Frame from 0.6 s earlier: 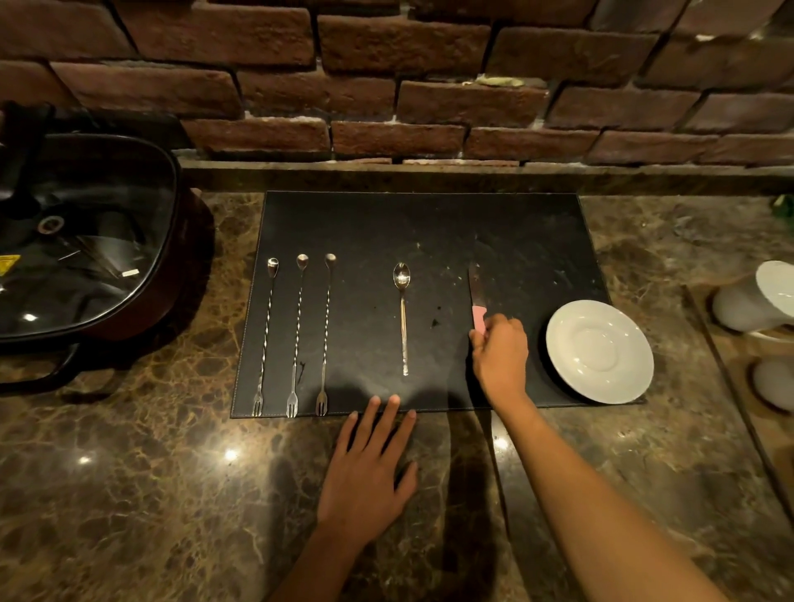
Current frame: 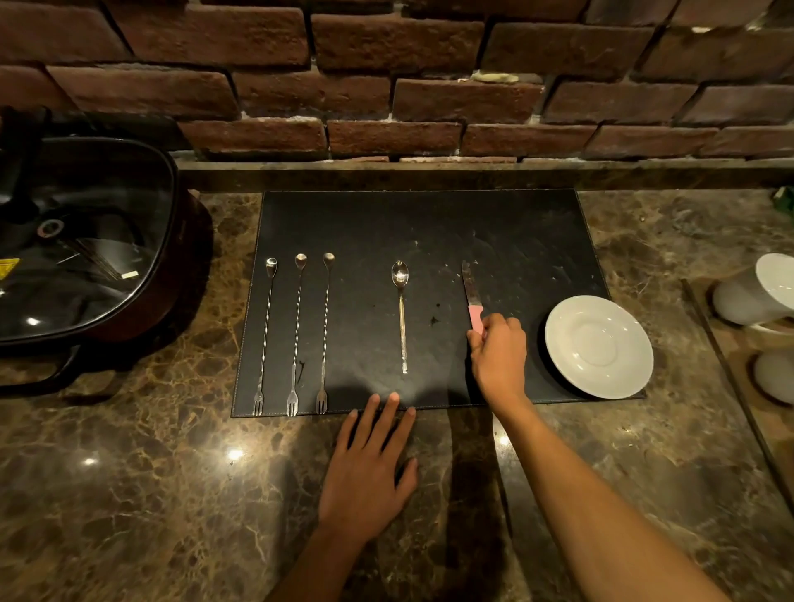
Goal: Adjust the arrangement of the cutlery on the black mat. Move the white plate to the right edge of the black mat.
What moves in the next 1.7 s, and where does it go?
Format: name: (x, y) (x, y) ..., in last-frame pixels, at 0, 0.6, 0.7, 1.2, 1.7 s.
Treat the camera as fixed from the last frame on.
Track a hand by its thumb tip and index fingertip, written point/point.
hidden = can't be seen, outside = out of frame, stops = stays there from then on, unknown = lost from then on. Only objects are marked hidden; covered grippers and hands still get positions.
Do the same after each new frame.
left hand: (410, 461)/(404, 410) (408, 460)/(405, 414) (407, 457)/(404, 414) (537, 373)/(526, 360) (556, 347)/(582, 330)
right hand: (472, 328)/(484, 321) (522, 328)/(526, 331) (569, 337)/(564, 338) (677, 343)/(666, 355) (643, 339)/(628, 347)

